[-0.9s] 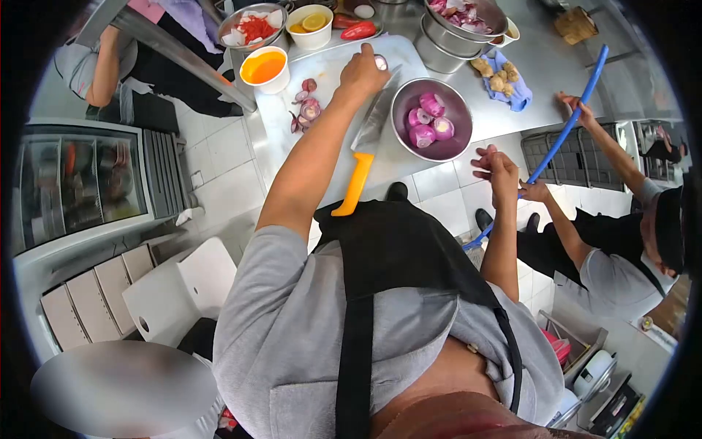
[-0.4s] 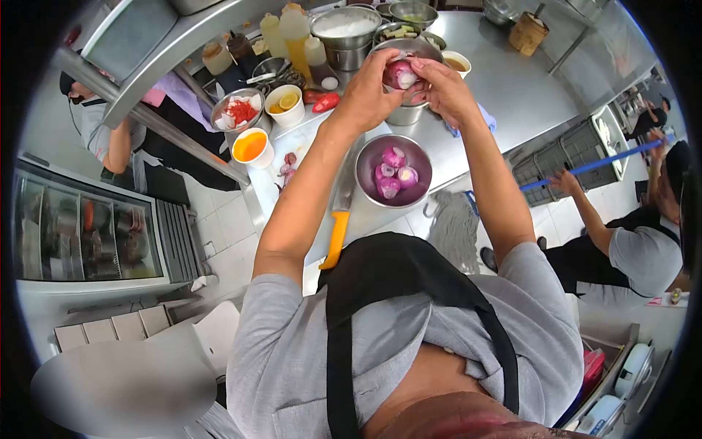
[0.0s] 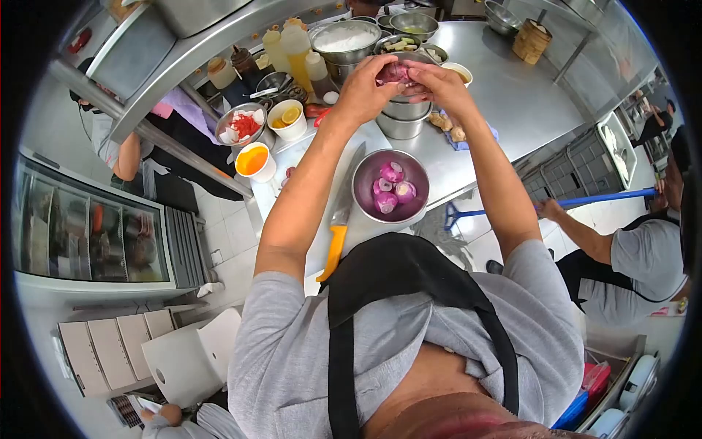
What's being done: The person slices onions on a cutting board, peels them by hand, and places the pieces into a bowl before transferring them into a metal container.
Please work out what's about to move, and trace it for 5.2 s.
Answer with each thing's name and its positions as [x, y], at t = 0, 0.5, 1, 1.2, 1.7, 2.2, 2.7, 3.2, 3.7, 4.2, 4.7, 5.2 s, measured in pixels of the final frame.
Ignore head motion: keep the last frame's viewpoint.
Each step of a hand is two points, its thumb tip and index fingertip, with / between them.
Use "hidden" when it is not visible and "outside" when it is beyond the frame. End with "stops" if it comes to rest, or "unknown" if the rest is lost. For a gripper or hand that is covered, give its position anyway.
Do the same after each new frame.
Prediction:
red onion: [394, 75] [401, 76] [390, 64] [385, 61] [378, 52] [371, 52] [369, 57] [391, 62] [371, 56] [388, 59] [384, 57] [388, 63]
left hand: [401, 87]/[396, 61] [394, 83]/[404, 61] [399, 70]/[391, 54] [390, 62]/[383, 54] [373, 46]/[377, 50] [382, 46]/[380, 41] [364, 44]/[362, 43] [387, 45]/[391, 48] [363, 47]/[367, 47] [382, 49]/[385, 49] [378, 48]/[380, 48] [393, 56]/[387, 53]
right hand: [414, 70]/[403, 66] [407, 69]/[401, 76] [416, 59]/[404, 57] [416, 57]/[404, 58] [414, 60]/[406, 58] [422, 56]/[413, 52] [417, 67]/[411, 56] [398, 67]/[401, 53] [408, 77]/[407, 55] [400, 63]/[399, 48] [410, 55]/[409, 44] [404, 64]/[401, 50]

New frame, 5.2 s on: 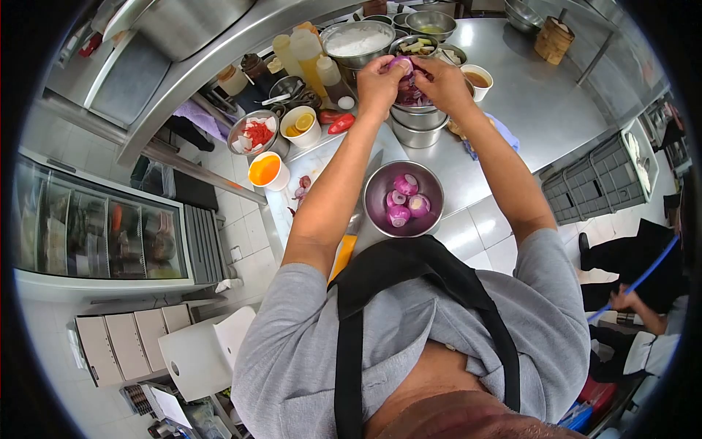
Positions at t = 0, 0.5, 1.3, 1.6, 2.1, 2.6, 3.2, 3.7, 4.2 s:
red onion: [401, 68] [401, 70] [419, 175] [405, 184] stops
bunch of onion trimmings: [302, 190] [302, 190] [302, 190] [302, 190] [302, 220] [298, 167] [420, 79] hidden hidden
left hand: [405, 64]/[399, 59] [400, 67]/[398, 61] [402, 178]/[407, 161] [328, 198]/[311, 173] [329, 215]/[318, 205] [311, 147]/[311, 150] [435, 61]/[432, 61] [331, 123]/[330, 121] [305, 197]/[303, 193]
right hand: [416, 72]/[413, 57] [422, 65]/[421, 58] [427, 64]/[421, 52] [428, 71]/[423, 58] [450, 120]/[445, 111] [477, 187]/[472, 181] [465, 204]/[460, 203] [461, 199]/[454, 198] [437, 197]/[436, 205]

